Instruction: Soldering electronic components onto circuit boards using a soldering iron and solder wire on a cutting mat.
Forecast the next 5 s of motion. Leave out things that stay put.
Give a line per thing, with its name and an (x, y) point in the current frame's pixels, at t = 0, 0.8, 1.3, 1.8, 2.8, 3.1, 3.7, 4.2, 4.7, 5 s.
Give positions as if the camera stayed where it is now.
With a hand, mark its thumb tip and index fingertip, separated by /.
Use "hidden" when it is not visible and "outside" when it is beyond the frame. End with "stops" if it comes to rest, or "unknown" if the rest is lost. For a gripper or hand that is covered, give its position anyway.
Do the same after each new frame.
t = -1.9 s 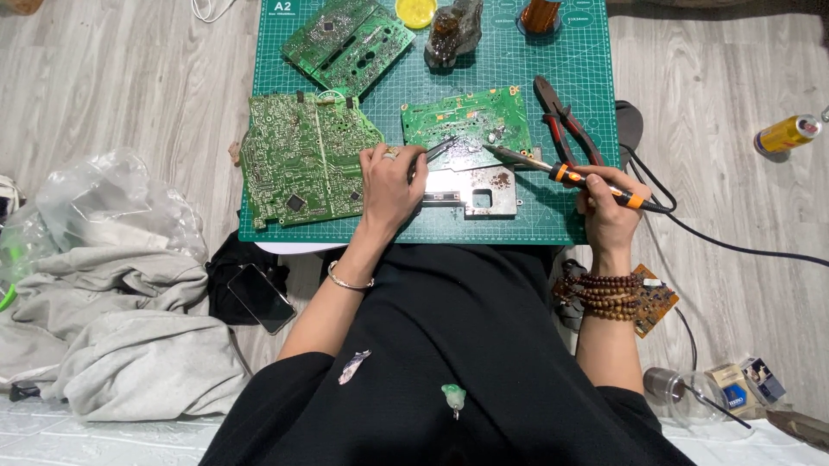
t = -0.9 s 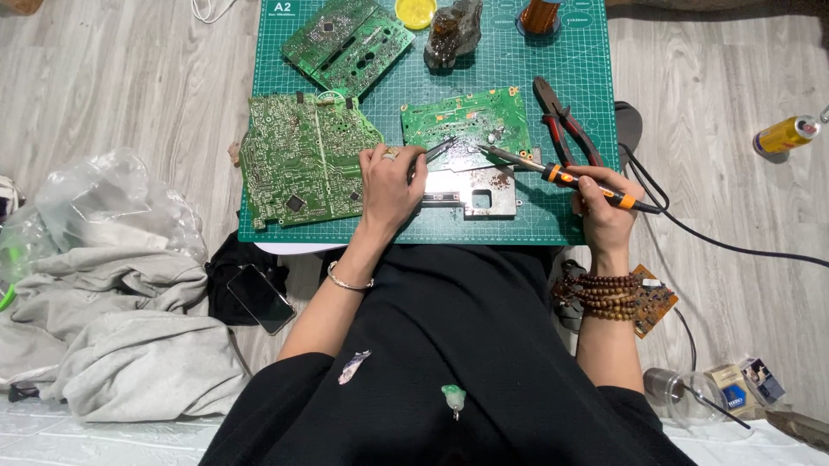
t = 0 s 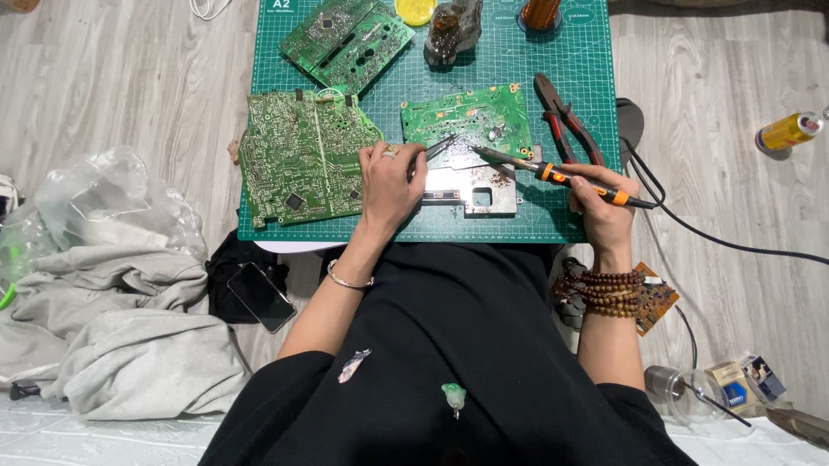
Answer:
orange and black soldering iron: (556, 175) (557, 175) (555, 174) (556, 173) (561, 175) (564, 178) (574, 176) (576, 172) (574, 166) (569, 172)
right hand: (573, 177)/(566, 168) (574, 177)/(567, 168) (571, 176)/(565, 166) (571, 176)/(567, 164) (574, 181)/(571, 168) (575, 184)/(573, 170) (594, 182)/(583, 171) (611, 165)/(586, 161) (600, 156)/(581, 155) (597, 165)/(579, 162)

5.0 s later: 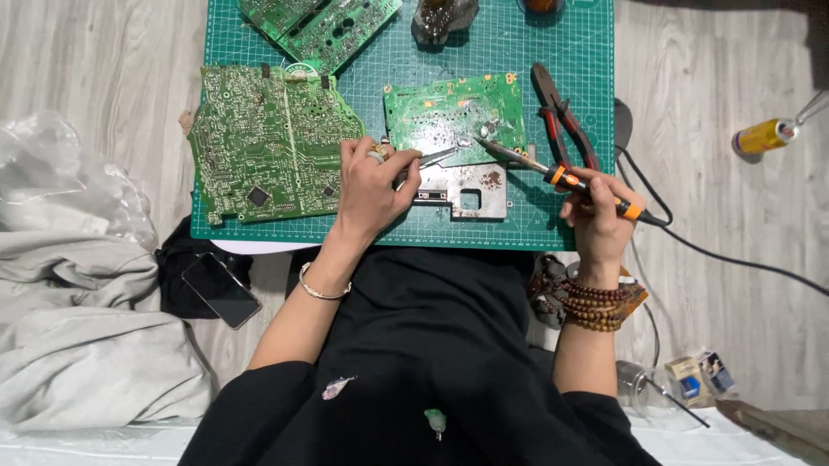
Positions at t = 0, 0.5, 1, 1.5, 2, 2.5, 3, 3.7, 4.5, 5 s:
right hand: (601, 179)/(580, 169) (601, 180)/(579, 170) (595, 181)/(575, 171) (593, 185)/(572, 175) (591, 183)/(576, 170) (593, 183)/(575, 173) (592, 185)/(577, 173) (587, 189)/(573, 177) stops

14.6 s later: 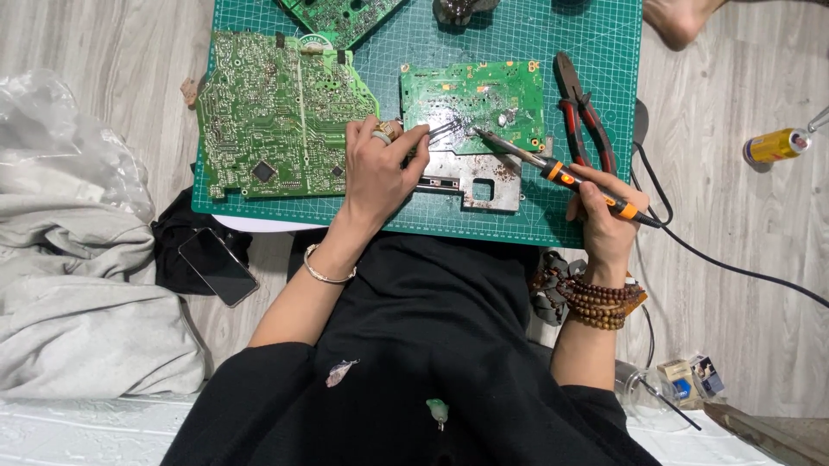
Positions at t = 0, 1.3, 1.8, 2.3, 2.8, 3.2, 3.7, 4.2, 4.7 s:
right hand: (583, 183)/(574, 167) (596, 183)/(584, 170) (600, 184)/(587, 171) (603, 183)/(590, 171) (609, 184)/(593, 170) (603, 188)/(587, 175) (603, 185)/(586, 173) (593, 184)/(581, 170) (586, 184)/(576, 167)

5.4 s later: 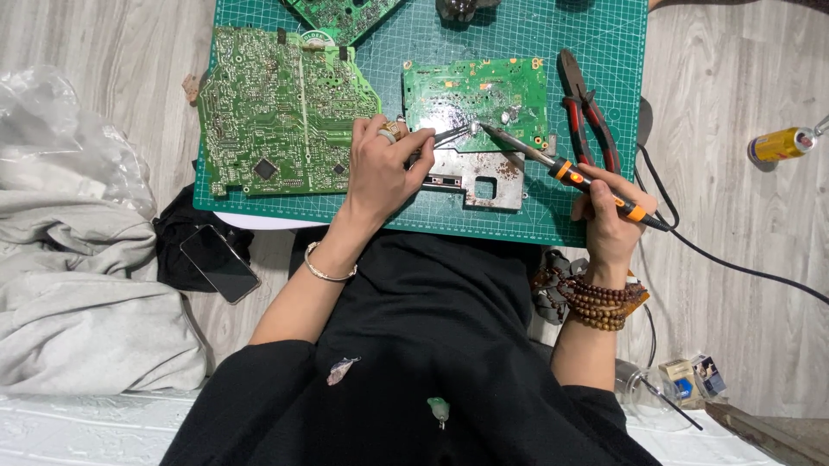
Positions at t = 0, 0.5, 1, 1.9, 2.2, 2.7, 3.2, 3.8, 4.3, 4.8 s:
orange and black soldering iron: (573, 175) (570, 179) (575, 179) (574, 171) (572, 169) (603, 144) (599, 139) (585, 153) (583, 141) (581, 140)
metal tweezers: (446, 135) (444, 132) (444, 131) (443, 121) (443, 125) (443, 124) (439, 128) (440, 123) stops
left hand: (430, 138)/(434, 137) (428, 137)/(434, 136) (428, 136)/(433, 135) (428, 130)/(431, 130) (430, 132)/(429, 127) stops
right hand: (598, 184)/(585, 169) (596, 186)/(582, 171) (603, 185)/(587, 172) (599, 180)/(584, 168) (595, 179)/(584, 162) (635, 146)/(609, 133) (637, 135)/(607, 125) (625, 147)/(591, 138) (614, 139)/(589, 128) (612, 135)/(589, 125)

